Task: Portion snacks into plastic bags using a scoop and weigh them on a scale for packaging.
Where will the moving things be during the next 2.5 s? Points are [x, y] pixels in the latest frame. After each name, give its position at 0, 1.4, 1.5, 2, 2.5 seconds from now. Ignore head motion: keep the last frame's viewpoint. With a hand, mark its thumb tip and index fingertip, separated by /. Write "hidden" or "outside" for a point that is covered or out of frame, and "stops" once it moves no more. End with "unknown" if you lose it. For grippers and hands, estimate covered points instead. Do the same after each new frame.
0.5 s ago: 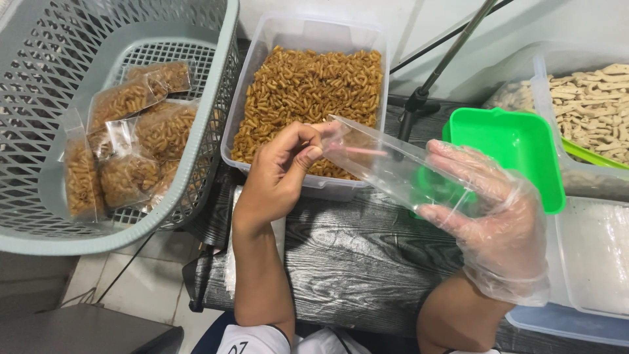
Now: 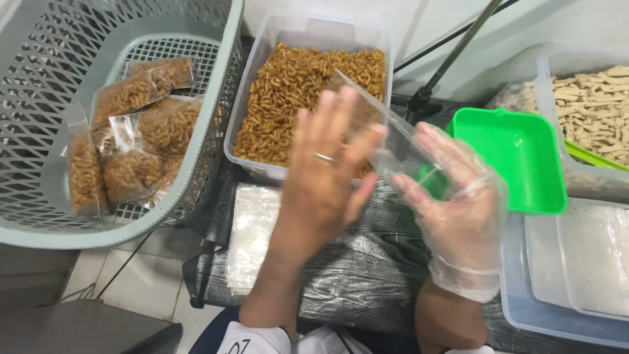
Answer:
clear plastic bag: [391, 141] [295, 150] [293, 147] [299, 148] [303, 148]
pink plastic scoop: hidden [366, 78] [362, 86] [350, 113] [334, 108]
left hand: [377, 168]/[377, 126] [322, 169]/[264, 130] [321, 167]/[262, 127] [324, 168]/[274, 134] [327, 166]/[274, 127]
right hand: [393, 177]/[413, 137] [399, 93]/[399, 91] [398, 92]/[400, 89] [390, 112]/[384, 116] [366, 98]/[363, 102]

